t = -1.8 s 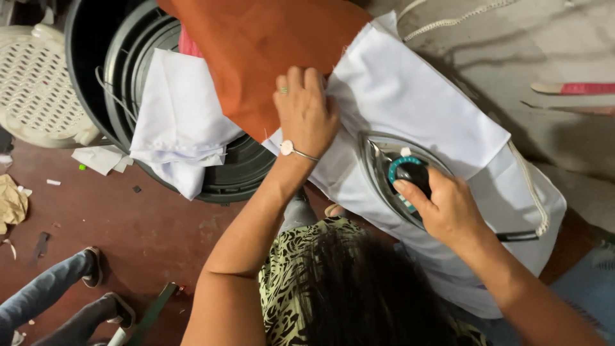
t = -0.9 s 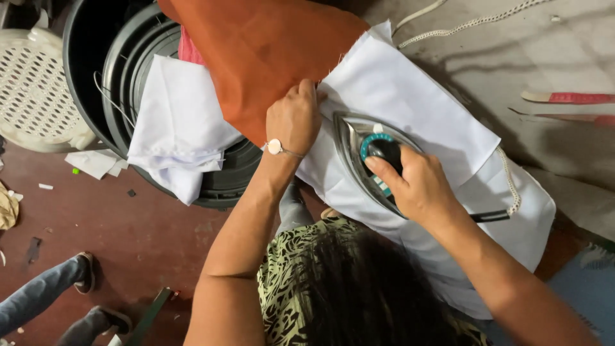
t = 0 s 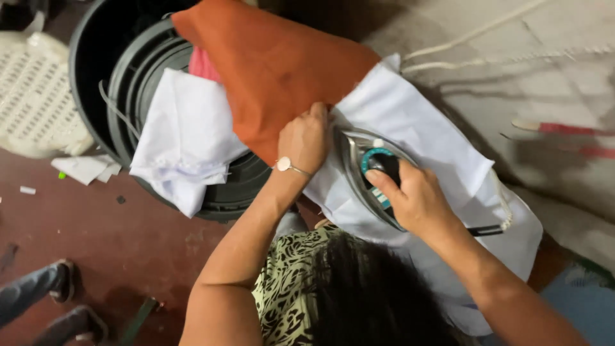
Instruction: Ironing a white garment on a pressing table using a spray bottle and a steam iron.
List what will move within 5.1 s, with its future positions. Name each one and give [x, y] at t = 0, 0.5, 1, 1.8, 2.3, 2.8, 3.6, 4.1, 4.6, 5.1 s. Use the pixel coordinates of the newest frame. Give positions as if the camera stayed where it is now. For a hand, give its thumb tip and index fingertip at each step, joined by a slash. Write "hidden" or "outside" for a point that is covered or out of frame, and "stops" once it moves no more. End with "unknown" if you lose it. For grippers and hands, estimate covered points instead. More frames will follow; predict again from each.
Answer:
steam iron with teal dial: [377, 179] [378, 175] [366, 151] [396, 184] [402, 188] [401, 190] [383, 177] [390, 182] [381, 181] [391, 182]
left hand: [328, 118]/[320, 118] [302, 149]/[294, 138] [303, 146]/[298, 137] [347, 144]/[360, 123] [353, 164]/[351, 127] [352, 163]/[351, 127] [345, 161]/[332, 117] [334, 159]/[317, 116] [331, 114]/[314, 114] [328, 103]/[320, 100]
right hand: [365, 159]/[390, 176] [366, 153]/[387, 170] [358, 134]/[383, 151] [386, 160]/[408, 179] [401, 183]/[418, 134] [396, 182]/[404, 136] [375, 170]/[387, 138] [382, 175]/[393, 144] [375, 172]/[385, 148] [386, 171]/[398, 145]

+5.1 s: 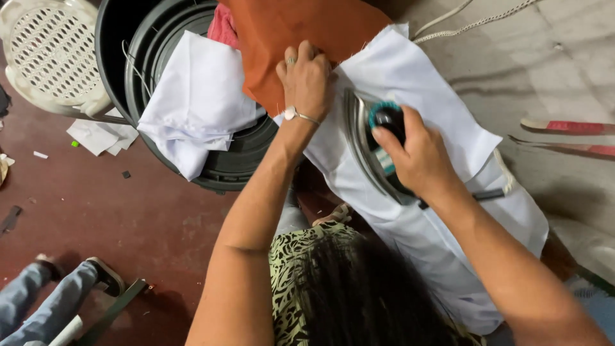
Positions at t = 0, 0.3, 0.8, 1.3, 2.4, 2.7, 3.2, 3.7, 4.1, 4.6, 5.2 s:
steam iron with teal dial: [383, 147] [392, 154] [369, 126] [402, 174] [373, 139] [406, 189] [433, 224] [405, 192] [414, 210] [428, 238] [369, 191]
large white garment: [421, 168] [420, 165] [418, 165] [413, 158] [412, 161] [408, 163] [398, 153] [399, 154] [399, 154] [404, 159] [402, 152]
left hand: [329, 77]/[322, 73] [326, 72]/[321, 68] [321, 69]/[324, 69] [327, 71]/[318, 66] [326, 60]/[317, 60] [319, 63]/[312, 64] [296, 31]/[295, 22] [346, 79]/[327, 40] [348, 77]/[326, 37] [343, 77]/[321, 37] [304, 63]/[293, 22]
right hand: [379, 133]/[393, 112] [386, 139]/[399, 124] [360, 105]/[378, 93] [399, 161]/[409, 147] [368, 122]/[385, 110] [403, 180]/[414, 166] [441, 229]/[451, 200] [404, 185]/[414, 168] [416, 205]/[423, 186] [433, 231]/[438, 215] [367, 186]/[378, 165]

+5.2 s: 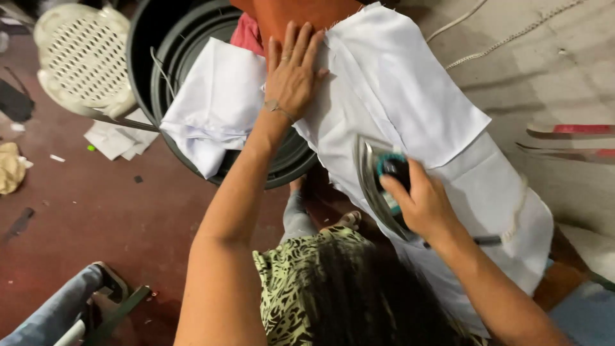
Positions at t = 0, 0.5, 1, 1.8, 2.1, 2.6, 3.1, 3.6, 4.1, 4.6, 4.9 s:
steam iron with teal dial: [388, 187] [420, 186] [360, 145] [373, 169] [412, 199] [367, 141] [357, 133] [349, 116] [315, 64] [329, 86] [342, 112]
large white garment: [418, 154] [414, 147] [398, 147] [398, 146] [416, 151] [402, 145] [396, 142] [395, 147] [390, 147] [394, 149] [390, 144]
left hand: [328, 69]/[319, 32] [361, 57]/[354, 12] [268, 54]/[247, 29] [339, 88]/[339, 56] [408, 107]/[394, 57] [336, 72]/[320, 29] [304, 77]/[262, 49] [267, 86]/[264, 90] [263, 82]/[260, 85] stops
right hand: [387, 181]/[396, 164] [424, 178]/[427, 174] [359, 133]/[370, 124] [365, 154]/[379, 147] [410, 191]/[423, 180] [366, 130]/[378, 117] [352, 125]/[368, 111] [342, 97]/[359, 90] [298, 28]/[323, 31] [317, 61]/[343, 25] [333, 96]/[354, 60]

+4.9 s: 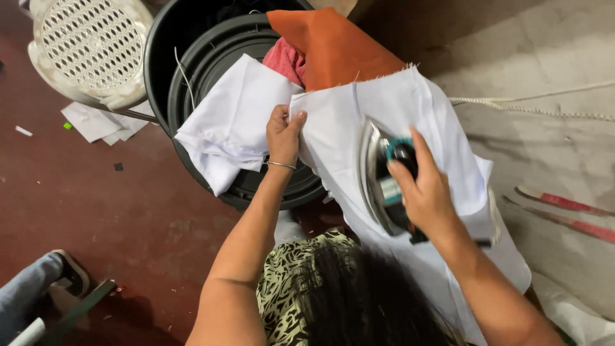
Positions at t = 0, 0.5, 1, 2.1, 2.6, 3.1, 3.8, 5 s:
steam iron with teal dial: [391, 177] [364, 120] [402, 200] [361, 140] [433, 284] [441, 286] [455, 313] [425, 238]
large white garment: [411, 194] [409, 194] [418, 196] [423, 207] [442, 224] [452, 226] [450, 221] [433, 211]
left hand: [297, 113]/[293, 112] [300, 108]/[297, 110] [353, 116]/[354, 94] [284, 119]/[273, 105] [414, 144]/[404, 100] [430, 138]/[420, 89] [440, 168]/[445, 125] [361, 114]/[354, 76]
right hand: [388, 162]/[409, 128] [362, 93]/[378, 58] [401, 195]/[420, 163] [357, 116]/[375, 84] [434, 288]/[441, 254] [448, 283]/[459, 254] [456, 317]/[465, 284] [430, 225]/[442, 194]

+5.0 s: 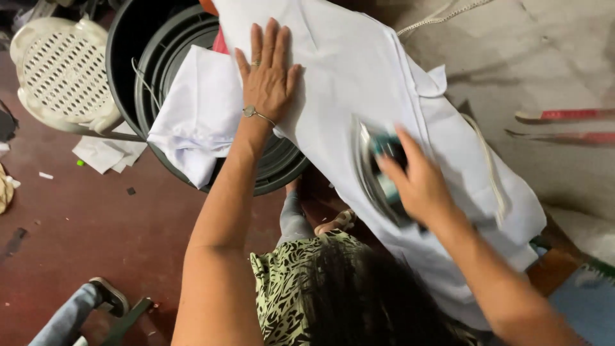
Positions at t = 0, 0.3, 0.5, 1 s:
steam iron with teal dial: [384, 173] [368, 156] [330, 105] [326, 119]
large white garment: [389, 144] [370, 123] [366, 124] [354, 115]
left hand: [299, 65]/[283, 28] [242, 58]/[222, 40] [234, 77]/[252, 75] [261, 73]/[261, 76]
right hand: [383, 155]/[395, 124] [364, 140]/[378, 108] [317, 74]/[339, 42] [314, 90]/[338, 61]

